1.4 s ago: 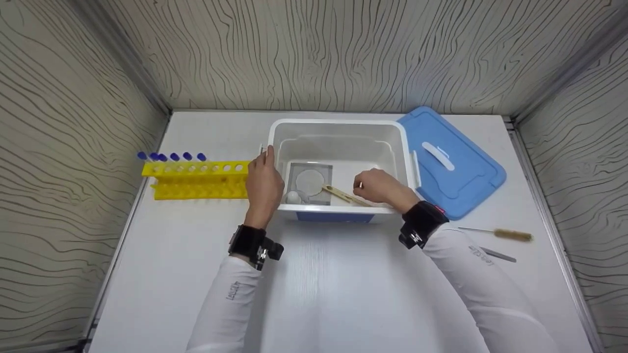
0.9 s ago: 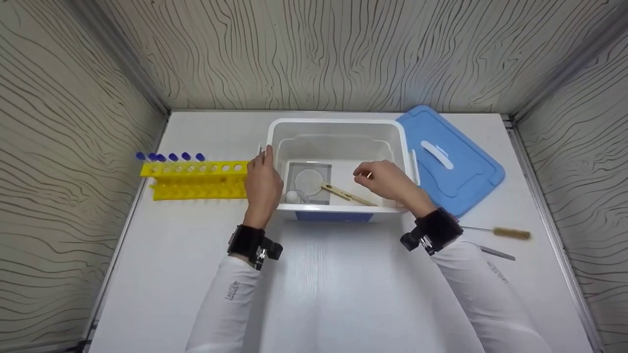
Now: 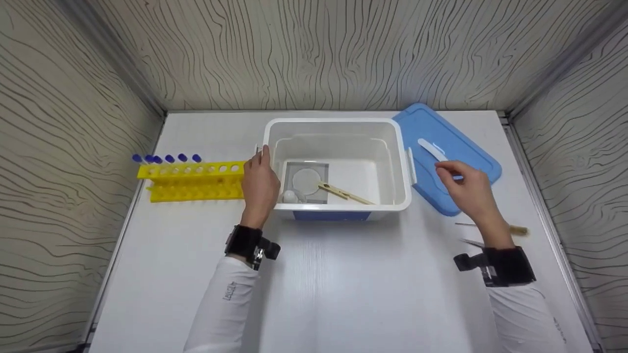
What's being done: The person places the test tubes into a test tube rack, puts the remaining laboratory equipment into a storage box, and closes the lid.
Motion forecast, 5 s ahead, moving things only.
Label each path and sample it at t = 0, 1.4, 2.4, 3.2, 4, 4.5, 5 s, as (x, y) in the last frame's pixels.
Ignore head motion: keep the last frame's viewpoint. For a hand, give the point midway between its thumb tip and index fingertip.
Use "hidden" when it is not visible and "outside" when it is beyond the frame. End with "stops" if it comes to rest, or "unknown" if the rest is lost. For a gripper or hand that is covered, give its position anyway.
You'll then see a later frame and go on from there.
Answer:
metal tweezers: (475, 243) (475, 243) (473, 242) (467, 230) (460, 195) (447, 165) (420, 153)
right hand: (443, 177) (481, 251) (487, 254) (476, 244) (466, 205) (454, 178) (425, 162)

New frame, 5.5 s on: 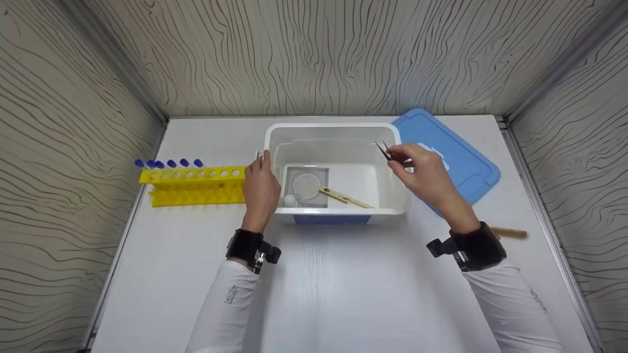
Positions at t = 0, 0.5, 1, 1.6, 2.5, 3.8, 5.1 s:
metal tweezers: (389, 156) (366, 170) (360, 182) (356, 195) hidden hidden hidden
right hand: (396, 166) (375, 181) (369, 194) (368, 207) (365, 210) (449, 181) (499, 232)

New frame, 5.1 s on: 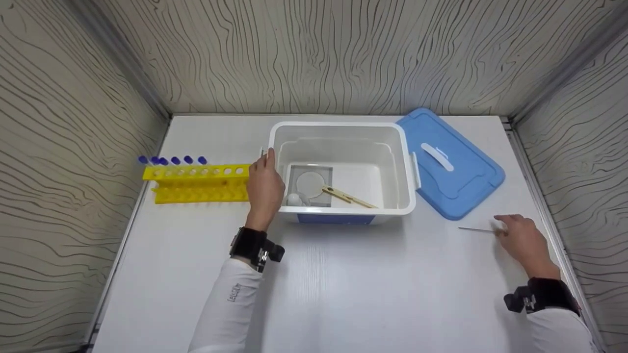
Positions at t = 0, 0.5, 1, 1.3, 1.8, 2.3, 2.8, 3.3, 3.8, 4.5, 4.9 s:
test tube brush: (493, 231) (494, 232) (494, 231) (494, 232) (497, 218) (487, 196) (466, 181) (445, 169) (423, 152) (370, 157) (356, 165)
right hand: (503, 233) (506, 240) (509, 243) (510, 245) (507, 233) (494, 210) (476, 195) (453, 186) (432, 170) (384, 171) (373, 179)

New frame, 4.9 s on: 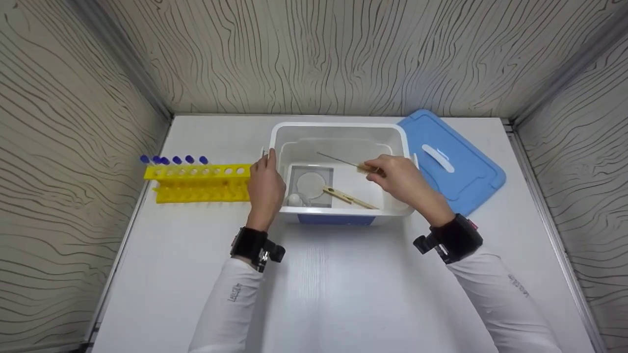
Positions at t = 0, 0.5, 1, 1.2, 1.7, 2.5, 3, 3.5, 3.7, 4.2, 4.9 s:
test tube brush: (357, 166) (359, 176) (364, 186) (366, 188) (366, 194) (346, 204) stops
right hand: (373, 180) (374, 189) (381, 200) (384, 201) (385, 205) (377, 202) (381, 178) (426, 164) (441, 165) (449, 184) (444, 204)

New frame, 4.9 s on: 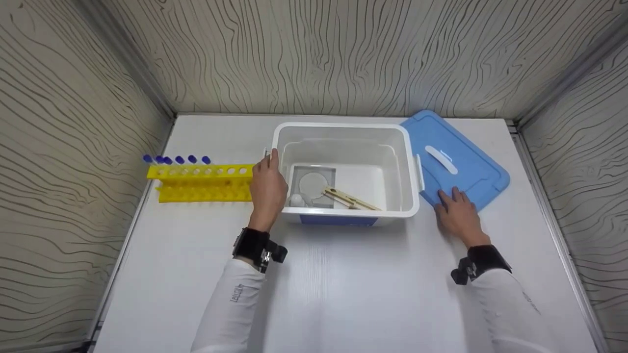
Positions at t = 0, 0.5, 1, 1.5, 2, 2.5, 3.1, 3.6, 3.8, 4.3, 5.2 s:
blue lid with white handle: (452, 166) (460, 175) (466, 189) (467, 194) (467, 195) (470, 206) (472, 216) (472, 219) (472, 220) (472, 219) (475, 226)
right hand: (447, 206) (455, 217) (461, 234) (461, 220) (453, 207) (456, 219) (460, 229) (467, 213) (468, 213) (467, 220) (473, 224)

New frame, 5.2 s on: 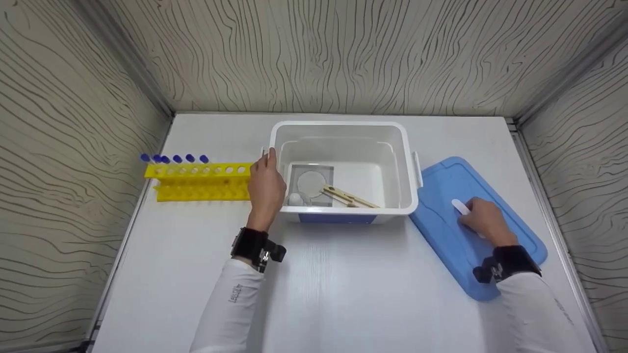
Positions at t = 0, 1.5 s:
blue lid with white handle: (474, 225) (472, 160)
right hand: (472, 223) (483, 165)

